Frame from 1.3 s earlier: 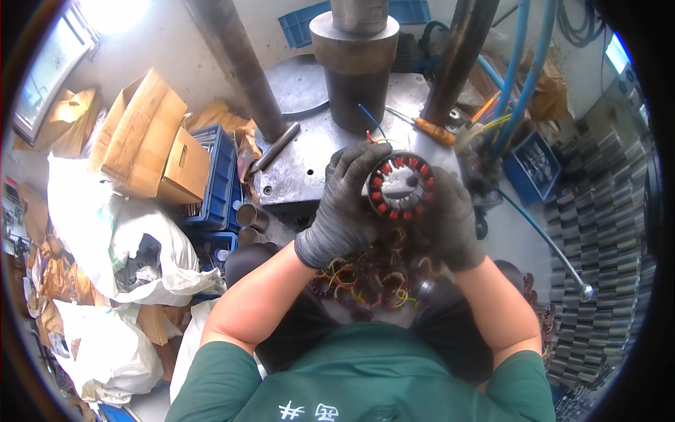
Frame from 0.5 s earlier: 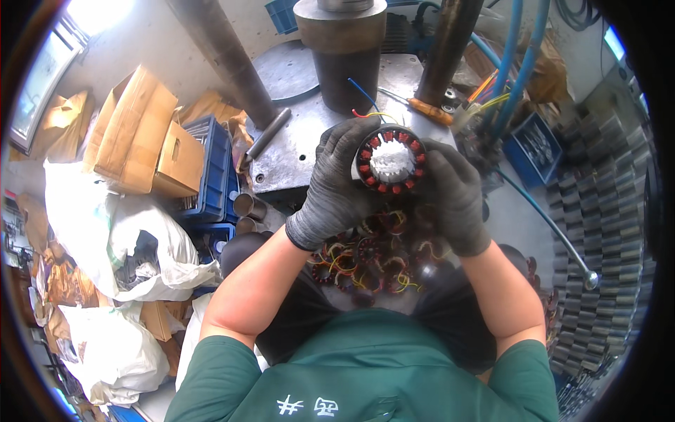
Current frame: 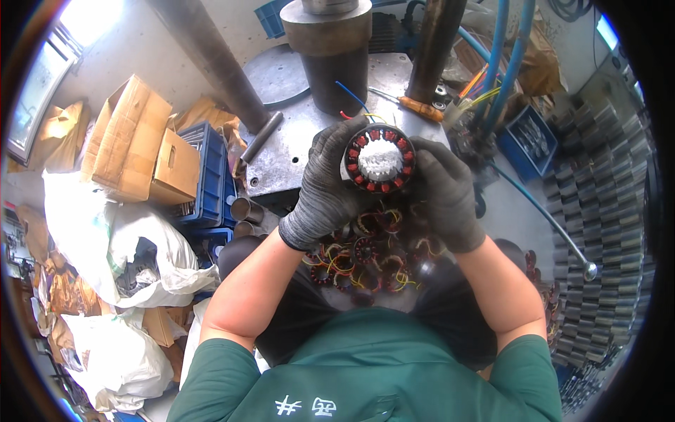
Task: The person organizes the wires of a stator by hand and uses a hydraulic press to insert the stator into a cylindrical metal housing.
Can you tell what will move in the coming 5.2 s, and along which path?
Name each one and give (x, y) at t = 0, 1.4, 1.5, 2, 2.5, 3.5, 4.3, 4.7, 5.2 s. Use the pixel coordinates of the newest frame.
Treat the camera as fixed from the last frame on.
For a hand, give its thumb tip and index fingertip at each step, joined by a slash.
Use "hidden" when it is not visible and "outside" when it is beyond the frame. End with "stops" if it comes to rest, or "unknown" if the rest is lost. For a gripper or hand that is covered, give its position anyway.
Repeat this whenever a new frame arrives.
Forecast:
stator with red windings and colored wires: (380, 158) (400, 187) (403, 186) (413, 161) (406, 179) (401, 186) (405, 180) (406, 185) (411, 188)
right hand: (421, 154)/(407, 145) (422, 156)/(414, 163) (427, 149)/(415, 157) (412, 177)/(417, 137) (416, 176)/(392, 163) (405, 216)/(381, 171) (395, 206)/(399, 147) (397, 211)/(400, 149) (413, 213)/(405, 145)

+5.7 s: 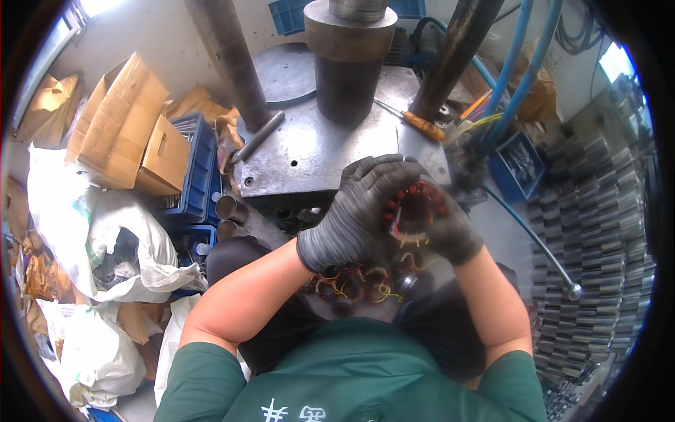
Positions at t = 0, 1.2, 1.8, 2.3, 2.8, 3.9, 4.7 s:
stator with red windings and colored wires: (416, 211) (398, 188) (442, 32) outside outside outside outside
blue press lever with chrome ball knob: (535, 235) (535, 235) (535, 235) (535, 235) (535, 235) (535, 235) (541, 199)
left hand: (407, 237)/(419, 168) (387, 205)/(380, 145) (410, 62)/(386, 3) outside outside (270, 53)/(238, 29) (271, 283)/(262, 285)
right hand: (419, 239)/(401, 165) (400, 202)/(407, 170) (419, 186)/(413, 151) (373, 217)/(363, 207) (371, 229)/(358, 215) (489, 271)/(500, 264) (591, 156)/(606, 151)

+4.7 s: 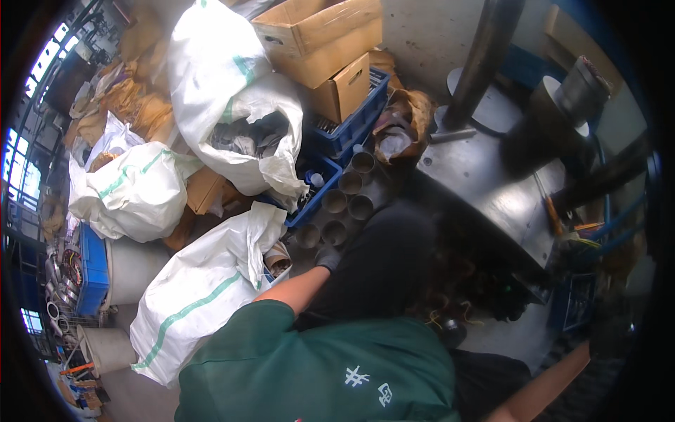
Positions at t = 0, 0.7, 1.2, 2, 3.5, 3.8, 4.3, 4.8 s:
shiny cylindrical metal housing: hidden (328, 153) (563, 118) (595, 36) (582, 45) (586, 46) (591, 53) (589, 52)
blue press lever with chrome ball knob: (584, 325) (596, 307) (594, 303) (594, 299) (543, 341) (542, 340) (544, 341) (589, 313)
left hand: (341, 246)/(331, 241) (297, 146)/(308, 143) (566, 162)/(566, 98) (604, 64)/(591, 25) (582, 88)/(561, 55) (587, 91)/(564, 55) (596, 97)/(574, 59) (589, 102)/(573, 56)

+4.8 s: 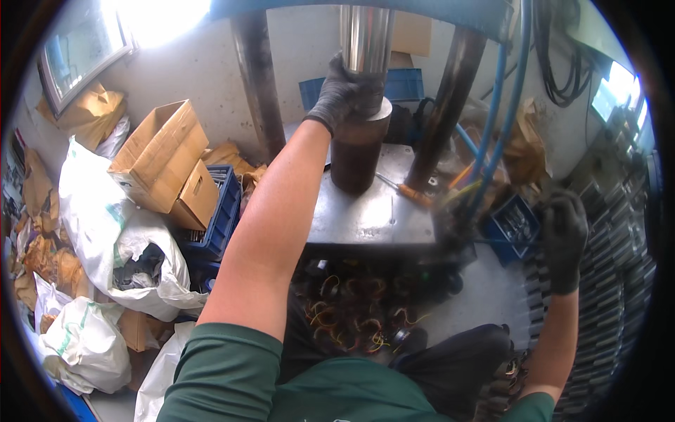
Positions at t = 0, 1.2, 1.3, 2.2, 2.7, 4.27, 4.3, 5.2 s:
shiny cylindrical metal housing: (367, 40) (363, 48) (362, 48) (362, 63) (363, 71) (364, 79) (365, 78) (349, 143)
dull steel support sleeve: (367, 99) (367, 99) (367, 99) (367, 99) (367, 99) hidden hidden (368, 188)
blue press lever with chrome ball knob: (514, 238) (493, 290) (492, 290) (491, 290) (494, 288) (498, 280) (499, 279) (512, 267)
left hand: (385, 83)/(357, 56) (378, 72)/(351, 61) (377, 74)/(350, 61) (378, 82)/(350, 65) (380, 82)/(363, 72) (378, 85)/(357, 74) (380, 85)/(357, 73) (375, 159)/(356, 123)
right hand: (555, 209)/(556, 204) (491, 343)/(500, 340) (491, 342)/(500, 340) (496, 342)/(503, 341) (504, 340)/(502, 328) (521, 321)/(517, 312) (525, 317)/(521, 307) (546, 250)/(550, 239)

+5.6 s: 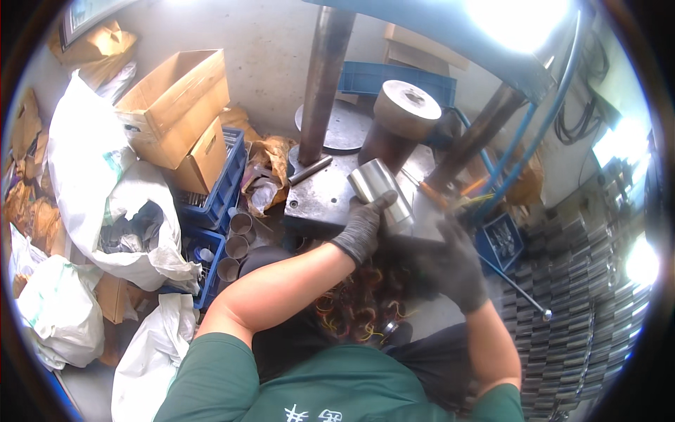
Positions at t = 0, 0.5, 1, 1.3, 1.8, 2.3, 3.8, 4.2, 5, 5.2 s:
shiny cylindrical metal housing: (378, 191) (367, 175) (361, 188) (354, 185) (334, 155) (377, 179) (464, 354) hidden hidden hidden
dull steel support sleeve: (398, 222) (386, 212) (380, 213) (379, 210) (450, 117) (418, 91) stops
left hand: (391, 193)/(380, 189) (386, 180)/(368, 170) (348, 164)/(336, 172) (354, 168)/(352, 175) (335, 143)/(318, 136) (401, 185)/(384, 147) (366, 260)/(379, 245) (354, 246)/(364, 233) (394, 238)/(399, 222) (393, 233)/(397, 216)
right hand: (422, 260)/(441, 224) (369, 213)/(392, 186) (367, 221)/(384, 183) (370, 218)/(386, 188) (433, 136)/(460, 116) (419, 138)/(436, 116) (485, 340)/(481, 339) (482, 338)/(474, 345) (412, 296)/(410, 289) (363, 283)/(372, 281)

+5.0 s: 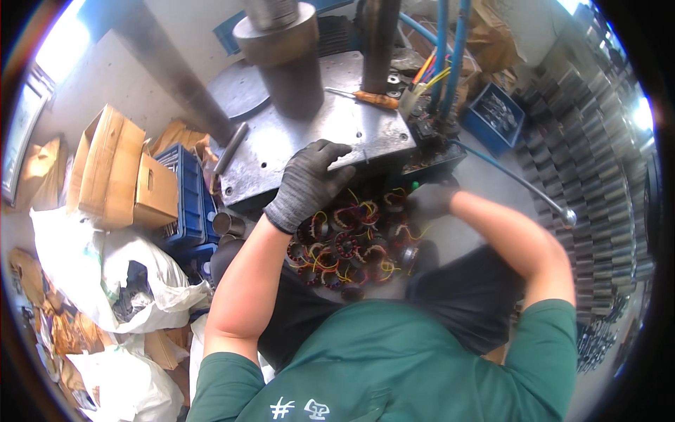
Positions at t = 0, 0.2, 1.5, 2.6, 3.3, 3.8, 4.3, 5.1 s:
stator with red windings and colored wires: hidden hidden (374, 175) (332, 158) (294, 146) (290, 142) (308, 149) (311, 149)
thin metal pick: (358, 132) (358, 132) (358, 132) (358, 132) hidden hidden (358, 143) (324, 155)
left hand: (346, 170)/(342, 150) (340, 167)/(336, 146) (378, 213)/(360, 141) (354, 181)/(316, 121) (284, 148)/(287, 120) (242, 138)/(306, 128) (262, 140)/(319, 134) (267, 143)/(327, 132)
right hand: (413, 216)/(411, 208) (363, 219)/(375, 211) (426, 111)/(404, 134) (357, 162)/(344, 144) (371, 169)/(360, 150) (379, 133)/(383, 135) (355, 153)/(349, 141) (334, 175)/(332, 163)

